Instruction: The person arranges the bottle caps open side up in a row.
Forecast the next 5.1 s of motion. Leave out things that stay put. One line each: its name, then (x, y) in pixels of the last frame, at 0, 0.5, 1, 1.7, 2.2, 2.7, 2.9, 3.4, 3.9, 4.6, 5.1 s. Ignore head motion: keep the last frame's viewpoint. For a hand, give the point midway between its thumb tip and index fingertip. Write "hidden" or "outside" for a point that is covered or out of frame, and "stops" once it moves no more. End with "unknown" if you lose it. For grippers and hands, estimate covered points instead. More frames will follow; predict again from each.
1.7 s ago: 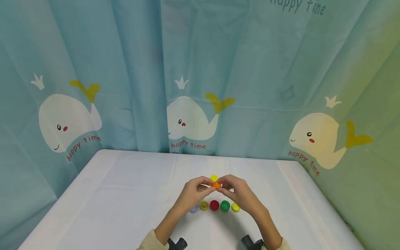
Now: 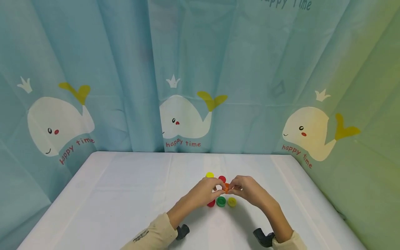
orange bottle cap: (227, 187) (233, 189) (240, 193) (241, 199) stops
left hand: (225, 193) (230, 194) (235, 197) (237, 202) (238, 206) (238, 205) (237, 204) (221, 186) (205, 167) (207, 172) (206, 176)
right hand: (229, 194) (235, 196) (242, 200) (244, 205) (245, 207) (245, 206) (244, 206) (241, 196) (227, 180) (212, 177) (210, 177)

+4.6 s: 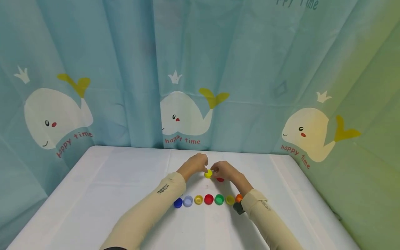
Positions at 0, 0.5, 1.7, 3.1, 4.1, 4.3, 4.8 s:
yellow bottle cap: (208, 174) (209, 173) (208, 169) (206, 180) (214, 185) (216, 184) (223, 182)
left hand: (206, 170) (205, 173) (206, 171) (205, 181) (212, 187) (214, 187) (222, 186)
right hand: (211, 175) (209, 175) (208, 172) (208, 182) (215, 192) (217, 192) (226, 189)

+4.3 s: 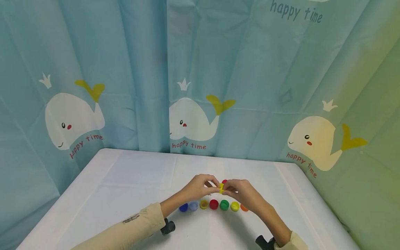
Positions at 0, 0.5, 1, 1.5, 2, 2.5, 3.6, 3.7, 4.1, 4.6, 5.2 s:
yellow bottle cap: (222, 188) (229, 187) (234, 187) (238, 189) (241, 191) (242, 192) (251, 196) (253, 198) (255, 203) stops
left hand: (220, 191) (227, 190) (232, 191) (234, 190) (234, 193) (235, 196) (247, 199) (248, 202) (249, 210) (250, 210) (239, 197)
right hand: (223, 196) (232, 194) (237, 193) (240, 195) (243, 197) (245, 198) (254, 201) (257, 204) (259, 209) (258, 210) (254, 202)

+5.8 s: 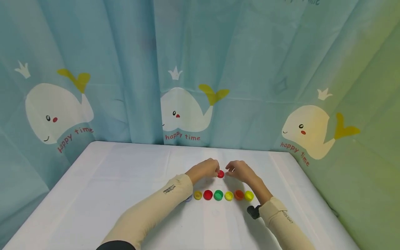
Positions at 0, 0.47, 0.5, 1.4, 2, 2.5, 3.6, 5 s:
red bottle cap: (221, 174) (220, 173) (220, 173) (216, 164) (206, 166) (206, 166) (214, 173) (246, 183)
left hand: (217, 176) (217, 177) (217, 177) (215, 170) (204, 168) (204, 169) (214, 175) (243, 190)
right hand: (226, 174) (221, 177) (221, 177) (216, 168) (206, 171) (208, 170) (217, 181) (249, 190)

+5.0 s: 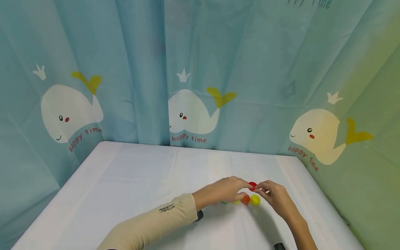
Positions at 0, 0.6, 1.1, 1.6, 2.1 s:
red bottle cap: (252, 186) (257, 189) (263, 192) (265, 196) (264, 201)
left hand: (249, 193) (252, 194) (257, 198) (259, 201) (258, 205)
right hand: (255, 193) (260, 195) (266, 200) (268, 203) (267, 209)

